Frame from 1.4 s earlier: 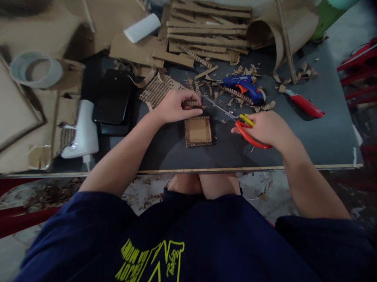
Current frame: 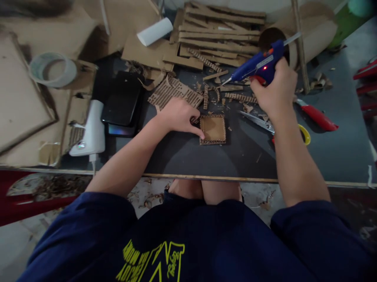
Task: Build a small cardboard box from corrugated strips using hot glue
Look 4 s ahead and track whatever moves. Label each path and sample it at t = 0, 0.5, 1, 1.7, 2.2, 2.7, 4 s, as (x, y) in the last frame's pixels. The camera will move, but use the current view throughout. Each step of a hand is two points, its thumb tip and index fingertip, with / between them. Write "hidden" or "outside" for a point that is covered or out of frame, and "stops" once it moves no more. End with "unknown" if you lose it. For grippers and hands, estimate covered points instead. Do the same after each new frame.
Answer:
blue hot glue gun: (261, 66) (250, 95) (233, 93) (228, 96) (227, 97) (228, 98) (232, 96)
right hand: (253, 81)/(264, 67) (241, 101)/(243, 84) (230, 104)/(233, 90) (224, 109)/(231, 102) (226, 110)/(233, 105) (227, 110)/(235, 107) (231, 106)/(235, 95)

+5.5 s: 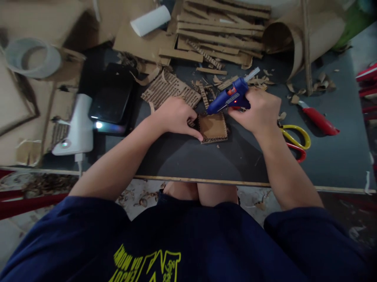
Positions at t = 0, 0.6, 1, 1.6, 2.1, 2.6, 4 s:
blue hot glue gun: (231, 96) (237, 93) (241, 94) (246, 92) (238, 96) stops
left hand: (204, 140)/(185, 124) (221, 140)/(211, 136) (216, 138)/(206, 136) (218, 145)/(215, 134) (216, 141)/(207, 136) stops
right hand: (233, 107)/(236, 100) (237, 103)/(246, 91) (238, 104)/(248, 91) (243, 104)/(249, 85) (240, 105)/(244, 88) (241, 107)/(239, 87) (245, 107)/(241, 89)

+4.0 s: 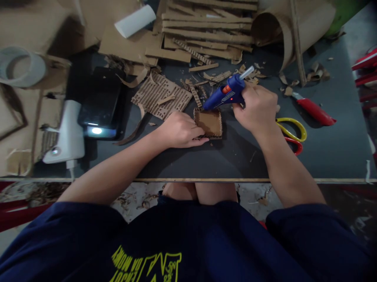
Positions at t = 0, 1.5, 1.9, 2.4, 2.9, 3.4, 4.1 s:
blue hot glue gun: (227, 92) (236, 88) (241, 86) (247, 84) (246, 88) (245, 89) (241, 92)
right hand: (237, 102)/(231, 84) (241, 99)/(237, 81) (248, 99)/(242, 82) (255, 98)/(251, 87) (252, 94)/(248, 82) (255, 92)/(246, 69) (251, 88)/(241, 70)

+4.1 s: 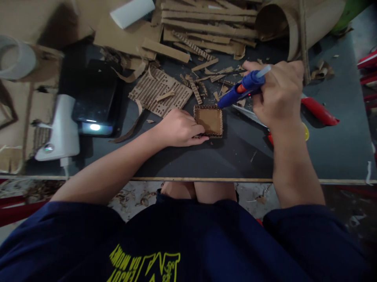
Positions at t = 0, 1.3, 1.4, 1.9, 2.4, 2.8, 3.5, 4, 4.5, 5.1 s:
blue hot glue gun: (243, 89) (238, 89) (240, 88) (240, 87) (243, 82) (258, 65) (249, 81) stops
short corrugated cardboard strip: hidden hidden hidden hidden hidden hidden (200, 105) (207, 106) stops
left hand: (208, 138)/(199, 132) (208, 139)/(199, 133) (208, 139)/(199, 133) (209, 139)/(199, 132) (207, 138)/(198, 132) (194, 119)/(204, 104) (201, 111)/(199, 99) (204, 112)/(204, 98) (198, 102)/(202, 101) (200, 103)/(203, 104)
right hand: (254, 85)/(244, 66) (245, 90)/(235, 67) (243, 94)/(235, 70) (237, 96)/(238, 76) (237, 93)/(243, 67) (248, 82)/(289, 46) (242, 87)/(254, 61) (215, 109)/(211, 105) (217, 107)/(213, 106) (216, 105)/(212, 107)

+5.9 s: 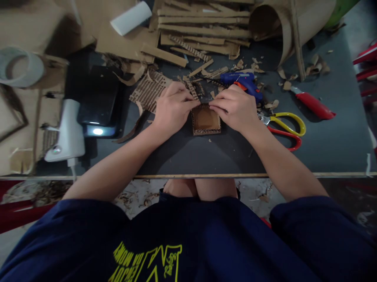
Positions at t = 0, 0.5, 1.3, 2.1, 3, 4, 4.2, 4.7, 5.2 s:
left hand: (196, 102)/(200, 103) (192, 106)/(202, 101) (202, 110)/(201, 106) (193, 105)/(197, 100) (206, 106)/(203, 103) (202, 105)/(202, 103) (202, 107)/(203, 104) (201, 104)/(200, 100) (201, 103)/(198, 99)
right hand: (210, 104)/(208, 106) (212, 103)/(208, 104) (211, 105)/(208, 103) (208, 110)/(207, 104) (210, 107)/(206, 102) (209, 107)/(205, 102) (209, 107)/(205, 105) (210, 106)/(208, 96) (223, 95)/(216, 93)

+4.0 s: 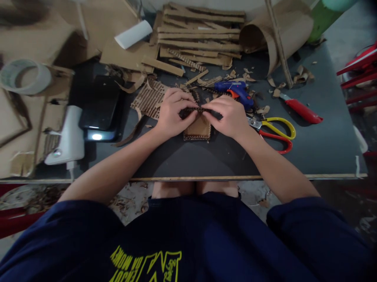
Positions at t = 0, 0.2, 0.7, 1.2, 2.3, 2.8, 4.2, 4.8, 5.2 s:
left hand: (197, 111)/(197, 109) (198, 112)/(198, 110) (196, 110)/(195, 107) (195, 109)/(194, 106) (195, 111)/(195, 107) (196, 113)/(197, 108) (197, 115)/(194, 114) (188, 106)/(186, 107) (189, 102)/(189, 98)
right hand: (204, 112)/(200, 108) (204, 112)/(201, 110) (204, 112)/(202, 102) (215, 102)/(209, 100) (212, 102)/(207, 104) (207, 103)/(205, 103) (198, 118)/(199, 114) (200, 112)/(201, 111) (201, 114)/(201, 112)

